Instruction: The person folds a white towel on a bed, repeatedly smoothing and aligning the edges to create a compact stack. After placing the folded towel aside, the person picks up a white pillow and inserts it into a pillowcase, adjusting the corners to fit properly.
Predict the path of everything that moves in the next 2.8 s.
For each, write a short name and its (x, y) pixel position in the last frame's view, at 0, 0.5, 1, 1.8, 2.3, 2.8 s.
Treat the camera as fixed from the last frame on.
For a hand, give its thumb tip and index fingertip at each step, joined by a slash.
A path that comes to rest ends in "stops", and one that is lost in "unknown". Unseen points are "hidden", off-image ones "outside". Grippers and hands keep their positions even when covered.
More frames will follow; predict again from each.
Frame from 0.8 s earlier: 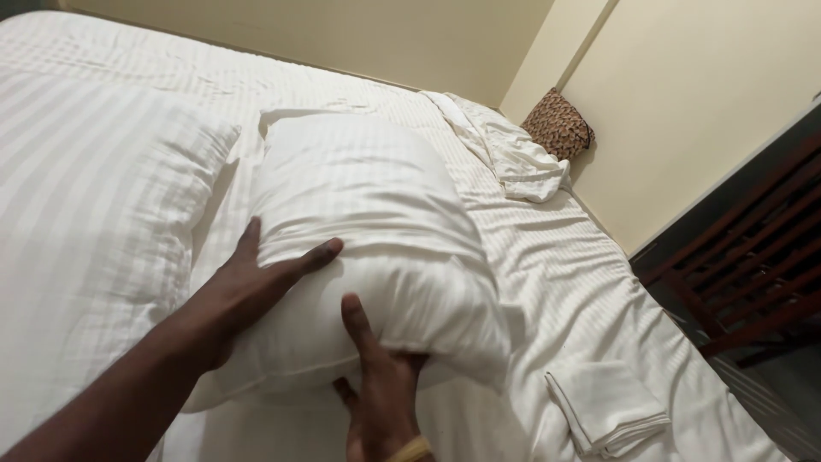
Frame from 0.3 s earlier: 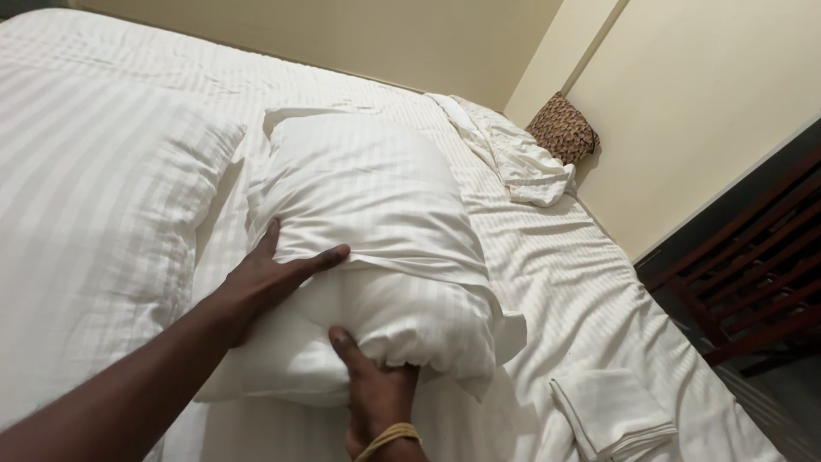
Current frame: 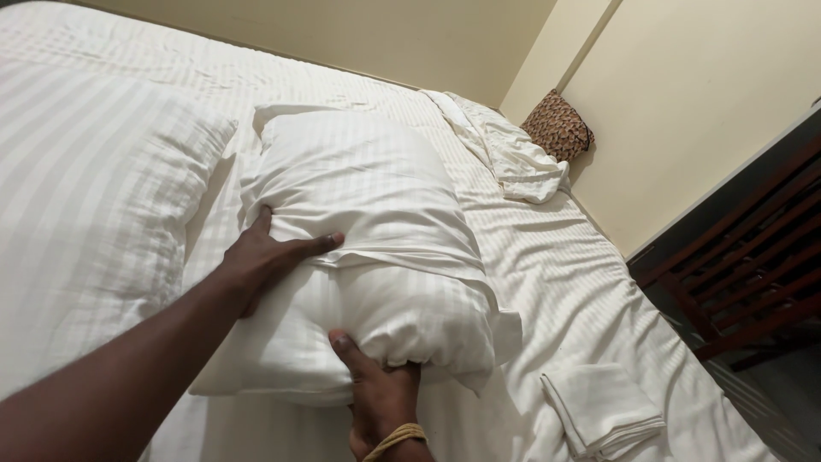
white pillow: (357, 318) (357, 322) (330, 325) (332, 323) (333, 319) (384, 322)
white striped pillowcase: (357, 190) (361, 188) (360, 193) (364, 191) (368, 190) (379, 191)
left hand: (339, 244)/(259, 211) (349, 236)/(267, 191) (513, 320)/(459, 234) (485, 295)/(455, 223) (487, 285)/(447, 217) (391, 263)/(320, 200)
right hand: (334, 333)/(388, 319) (432, 326)/(434, 323) (443, 341)/(459, 313) (447, 343)/(461, 338) (446, 346)/(460, 341) (373, 358)/(416, 347)

